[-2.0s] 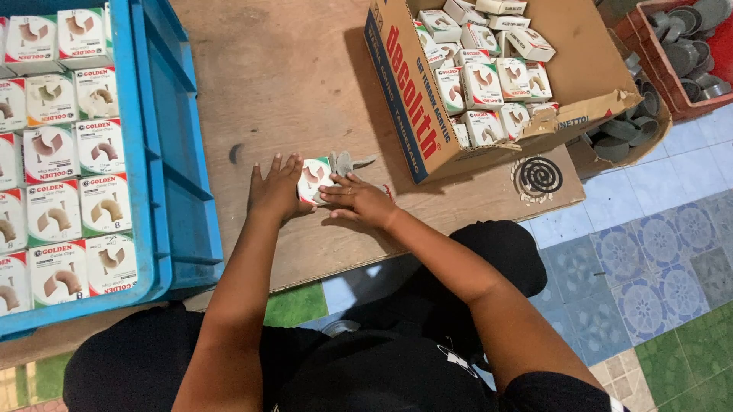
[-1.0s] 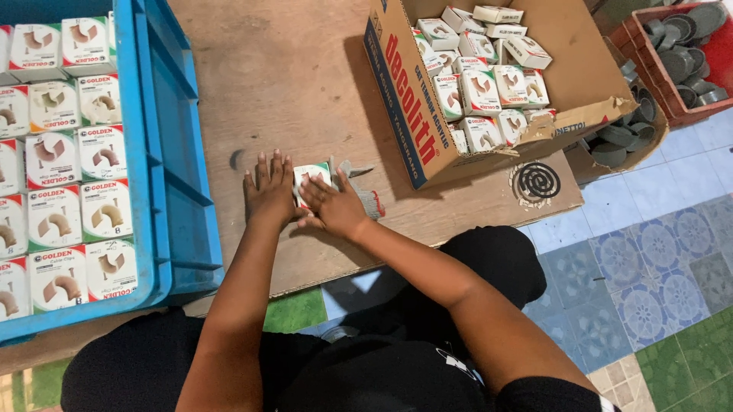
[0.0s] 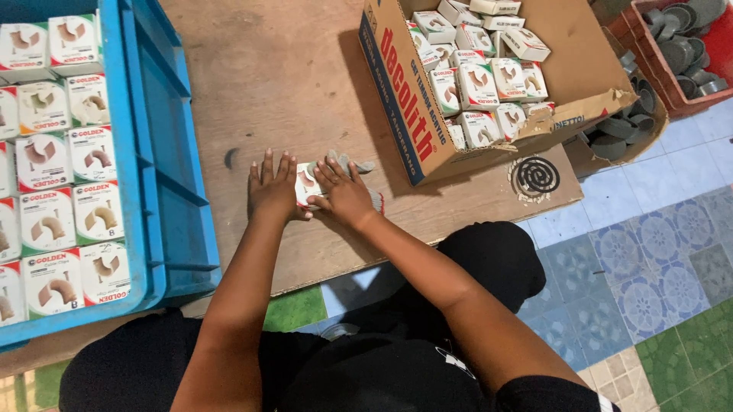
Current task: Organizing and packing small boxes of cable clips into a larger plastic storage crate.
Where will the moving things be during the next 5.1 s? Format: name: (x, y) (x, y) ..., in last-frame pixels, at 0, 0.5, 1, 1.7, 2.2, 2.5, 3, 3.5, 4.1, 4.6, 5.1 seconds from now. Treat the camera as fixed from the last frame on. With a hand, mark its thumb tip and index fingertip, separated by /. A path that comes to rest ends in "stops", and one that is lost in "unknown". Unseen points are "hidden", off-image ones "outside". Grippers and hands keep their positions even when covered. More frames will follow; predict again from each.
right hand: (308, 200)/(315, 170) (323, 215)/(317, 196) (306, 227)/(302, 206) (296, 202)/(297, 172) (290, 212)/(293, 177) (299, 202)/(306, 169) (315, 218)/(313, 185) (310, 228)/(306, 204) (291, 196)/(298, 164) (312, 209)/(319, 175) (315, 215)/(305, 162)

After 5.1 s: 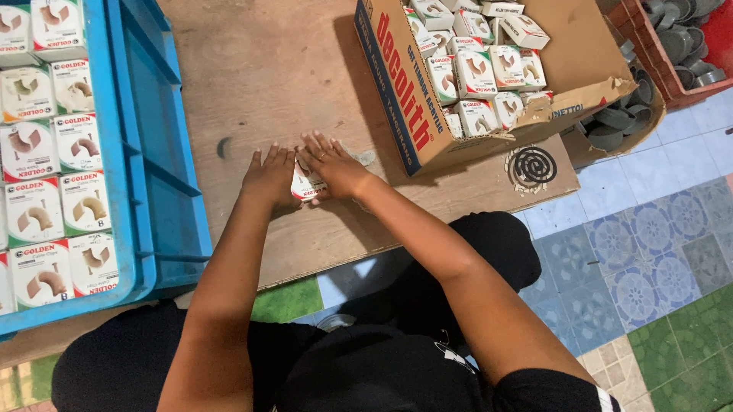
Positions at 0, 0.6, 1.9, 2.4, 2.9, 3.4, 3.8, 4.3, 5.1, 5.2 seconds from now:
small white cable clip box: (307, 177) (296, 161) (298, 176) stops
grey work glove with red cuff: (360, 164) (360, 164) (360, 164) (344, 164) (339, 166) (346, 173) stops
left hand: (303, 206)/(292, 153) (288, 185)/(283, 134) (301, 203)/(298, 176) (308, 205)/(298, 177) (303, 204)/(294, 181) (299, 206)/(295, 183) (301, 206)/(295, 183) (296, 206)/(297, 181) (300, 206)/(285, 168) (298, 206)/(284, 168)
right hand: (311, 205)/(301, 151) (307, 179)/(291, 139) (314, 196)/(303, 183) (319, 176)/(320, 156) (315, 183)/(306, 174) (305, 218)/(305, 180) (291, 215)/(304, 173) (286, 201)/(302, 159) (310, 219)/(307, 185) (304, 225)/(301, 187)

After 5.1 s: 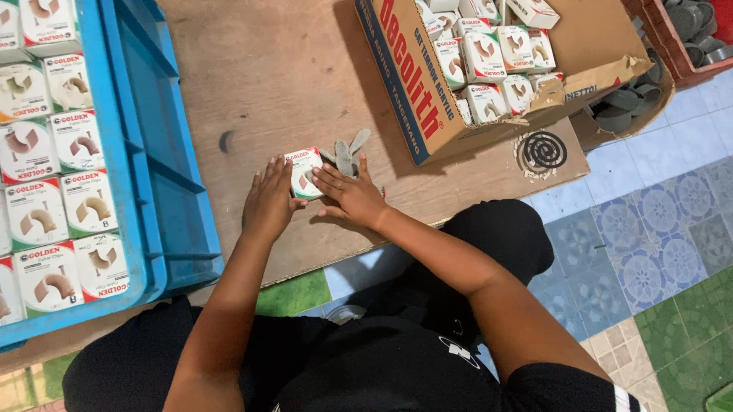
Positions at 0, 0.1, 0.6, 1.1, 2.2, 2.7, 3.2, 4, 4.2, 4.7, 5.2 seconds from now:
grey work glove with red cuff: (353, 162) (351, 165) (344, 170) (336, 164) (343, 155) (343, 154) (343, 165) (336, 169) (331, 167) (330, 172) (345, 193)
left hand: (306, 201)/(290, 162) (304, 201)/(288, 162) (303, 203)/(287, 159) (298, 202)/(282, 156) (305, 202)/(295, 164) (303, 200)/(293, 164) (304, 200)/(289, 160) (300, 200)/(277, 151) (295, 201)/(278, 152) (296, 199)/(286, 156) (303, 200)/(293, 163)
right hand: (317, 214)/(312, 179) (310, 220)/(306, 181) (309, 226)/(297, 195) (291, 205)/(294, 173) (300, 187)/(308, 154) (300, 181)/(307, 149) (316, 213)/(312, 183) (292, 215)/(293, 182) (288, 196)/(293, 166) (282, 191)/(290, 160) (307, 189)/(312, 159)

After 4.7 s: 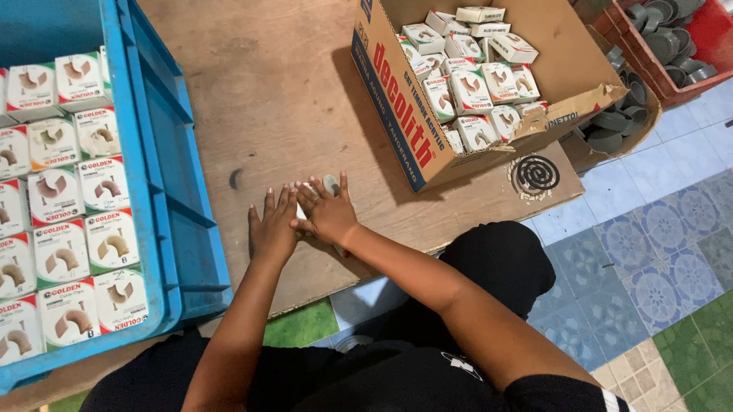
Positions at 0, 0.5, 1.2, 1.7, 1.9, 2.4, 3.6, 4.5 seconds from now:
grey work glove with red cuff: (333, 204) (348, 222) (350, 229) (348, 228) (348, 233) (332, 239) (348, 241) (353, 243)
right hand: (288, 223)/(296, 195) (312, 221)/(316, 193) (316, 240)/(316, 209) (305, 253)/(302, 226) (311, 240)/(311, 213) (286, 225)/(290, 196) (323, 234)/(322, 206) (312, 249)/(304, 220)

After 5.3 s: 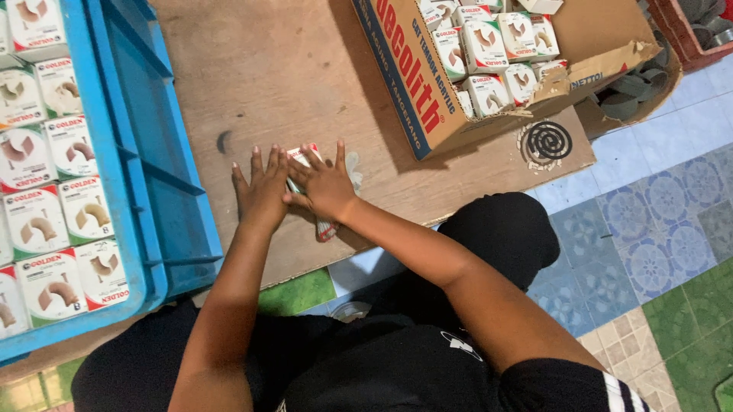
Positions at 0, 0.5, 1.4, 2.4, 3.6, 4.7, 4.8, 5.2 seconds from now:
grey work glove with red cuff: (336, 200) (332, 207) (343, 212) (337, 213) (328, 212) (337, 215) (338, 217) (325, 209)
right hand: (280, 199)/(284, 168) (301, 175)/(304, 149) (317, 215)/(318, 178) (303, 200)/(304, 173) (298, 195)/(305, 165) (299, 213)/(301, 182) (294, 223)/(294, 190) (280, 192)/(285, 164)

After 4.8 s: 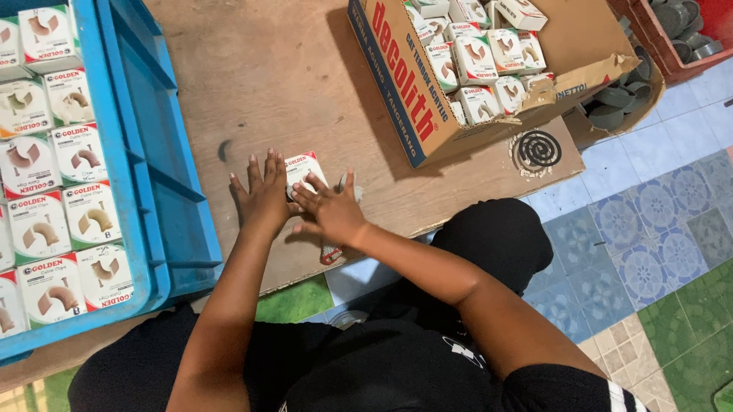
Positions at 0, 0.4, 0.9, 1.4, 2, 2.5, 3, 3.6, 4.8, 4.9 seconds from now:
grey work glove with red cuff: (337, 223) (323, 215) (324, 215) (327, 214) (336, 228) (327, 227) (322, 219) (327, 219) (346, 224) (346, 224)
left hand: (299, 206)/(279, 157) (294, 203)/(280, 155) (303, 207)/(285, 161) (307, 206)/(287, 164) (305, 205)/(287, 164) (304, 202)/(288, 166) (303, 202)/(286, 161) (304, 199)/(287, 164) (308, 207)/(293, 165) (309, 208)/(294, 164)
right hand: (293, 229)/(293, 196) (280, 198)/(284, 172) (297, 201)/(301, 166) (299, 187)/(305, 161) (304, 236)/(304, 201) (293, 204)/(295, 179) (288, 187)/(294, 161) (311, 200)/(315, 170) (322, 207)/(302, 161) (323, 205)/(301, 160)

